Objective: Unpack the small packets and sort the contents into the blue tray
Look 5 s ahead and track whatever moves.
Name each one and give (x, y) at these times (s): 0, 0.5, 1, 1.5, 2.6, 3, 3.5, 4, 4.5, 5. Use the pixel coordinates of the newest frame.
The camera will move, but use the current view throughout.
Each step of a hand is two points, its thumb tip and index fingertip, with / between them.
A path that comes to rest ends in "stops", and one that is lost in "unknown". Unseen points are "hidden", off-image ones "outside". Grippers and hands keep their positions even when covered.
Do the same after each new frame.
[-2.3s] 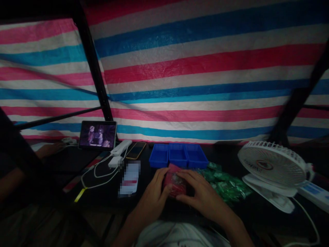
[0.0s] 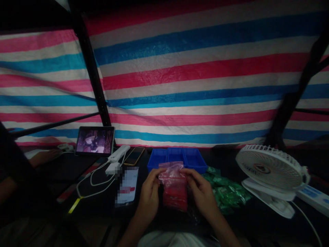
left hand: (158, 177)/(166, 170) (164, 173)/(166, 172) (168, 175)/(162, 162) (164, 178)/(169, 172) (160, 175)/(167, 171) (164, 177)/(166, 176) (161, 175)/(163, 165) (166, 179)/(167, 180) (163, 175)/(155, 161) (161, 175)/(165, 169)
right hand: (188, 175)/(181, 173) (183, 169)/(179, 170) (183, 170)/(183, 174) (186, 172)/(185, 166) (187, 171)/(182, 170) (183, 173)/(180, 171) (184, 172)/(184, 167) (189, 168)/(182, 172) (182, 174)/(180, 172) (182, 174)/(179, 171)

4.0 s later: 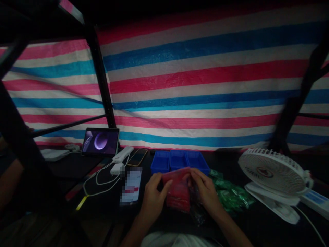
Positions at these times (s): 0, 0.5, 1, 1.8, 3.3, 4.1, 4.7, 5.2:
pink zip packet of small metal parts: (176, 176) (170, 172) (172, 171) (161, 159) (161, 164) stops
pink zip packet of small metal parts: hidden hidden hidden (177, 185) (180, 184) (181, 178) (180, 182) (180, 187)
left hand: (169, 180)/(169, 182) (166, 176)/(158, 163) (164, 177)/(168, 171) (158, 165)/(161, 163) (171, 182)/(175, 174) (171, 182)/(175, 178) (171, 181)/(174, 176) (169, 180)/(173, 175)
right hand: (191, 171)/(185, 175) (185, 177)/(183, 174) (185, 176)/(182, 174) (189, 172)/(184, 169) (191, 178)/(186, 181) (188, 185)/(187, 169) (186, 181)/(184, 168) (188, 177)/(188, 178)

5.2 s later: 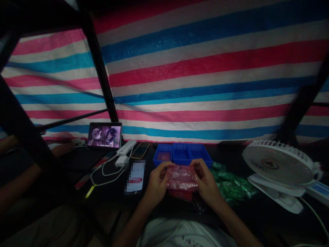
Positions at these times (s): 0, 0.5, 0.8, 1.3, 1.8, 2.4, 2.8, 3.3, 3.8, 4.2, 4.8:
pink zip packet of small metal parts: (182, 178) (182, 176) (178, 170) (181, 167) (180, 167) (180, 168) (181, 169) (167, 154) (163, 156) stops
left hand: (171, 171)/(175, 167) (168, 169)/(175, 166) (172, 170)/(171, 159) (174, 171)/(173, 166) (174, 171)/(172, 168) (172, 168)/(168, 158) (176, 172)/(175, 168) (162, 160)/(165, 152) (168, 164)/(167, 158) (170, 166)/(168, 160) (163, 163)/(168, 156)
right hand: (190, 168)/(190, 169) (193, 166)/(188, 165) (186, 170)/(187, 159) (189, 168)/(191, 166) (188, 167)/(191, 166) (189, 167)/(188, 168) (192, 166)/(190, 166) (192, 165)/(191, 159) (191, 167)/(188, 163) (189, 170)/(184, 169) (181, 179)/(180, 182)

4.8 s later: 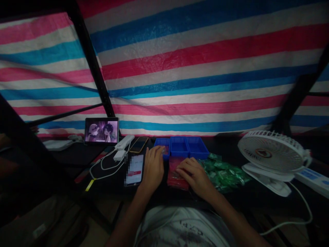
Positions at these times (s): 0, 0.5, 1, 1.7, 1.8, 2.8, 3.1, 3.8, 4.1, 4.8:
pink zip packet of small metal parts: (177, 170) (176, 167) (176, 163) (179, 167) (177, 160) (178, 165) (177, 159) (161, 151) stops
left hand: (161, 157)/(166, 150) (170, 166)/(176, 162) (166, 161)/(171, 157) (169, 162)/(174, 160) (169, 162)/(173, 160) (169, 167)/(173, 156) (171, 168)/(177, 159) (168, 161)/(165, 151) (168, 160)/(169, 155) (170, 164)/(174, 157)
right hand: (179, 171)/(177, 174) (182, 169)/(180, 171) (185, 164)/(180, 163) (189, 164)/(182, 160) (190, 163)/(181, 161) (189, 164)/(184, 161) (186, 166)/(180, 159) (185, 164)/(181, 157) (184, 166)/(178, 162) (182, 169)/(175, 167)

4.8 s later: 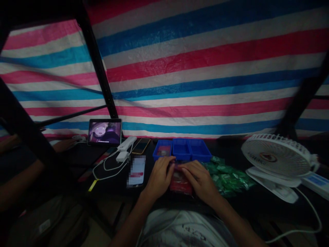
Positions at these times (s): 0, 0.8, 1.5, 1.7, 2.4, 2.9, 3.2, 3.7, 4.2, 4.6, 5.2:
pink zip packet of small metal parts: (179, 173) (178, 170) (179, 159) (178, 160) (181, 163) (178, 160) (178, 160) (178, 161) (180, 162) (180, 164) (181, 165)
left hand: (173, 166)/(176, 159) (175, 168)/(172, 158) (175, 164)/(169, 155) (175, 164)/(171, 157) (173, 165)/(175, 163) (168, 163)/(175, 160) (173, 165)/(174, 159) (171, 163)/(168, 157) (171, 163)/(173, 162) stops
right hand: (185, 171)/(177, 169) (189, 168)/(186, 165) (188, 168)/(191, 162) (187, 169)/(191, 154) (190, 167)/(186, 163) (189, 167)/(185, 162) (189, 167)/(185, 161) (188, 167)/(186, 161) (192, 164)/(190, 159) (190, 164)/(189, 159) (192, 164)/(185, 161)

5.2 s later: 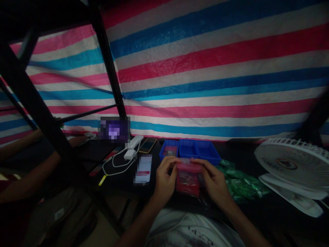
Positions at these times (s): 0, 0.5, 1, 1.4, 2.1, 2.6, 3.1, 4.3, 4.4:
pink zip packet of small metal parts: (188, 165) (187, 162) (188, 162) (187, 167) (185, 157) (187, 158) (182, 157) (169, 152) (169, 152)
left hand: (178, 164)/(181, 162) (174, 163)/(182, 163) (181, 166)/(178, 155) (185, 170)/(184, 166) (182, 167)/(182, 162) (180, 166)/(178, 156) (172, 162)/(172, 155) (169, 164)/(172, 154) (169, 164)/(172, 155)
right hand: (199, 165)/(192, 161) (200, 164)/(194, 163) (197, 167)/(200, 157) (198, 168)/(195, 166) (193, 170)/(190, 165) (191, 172)/(184, 166) stops

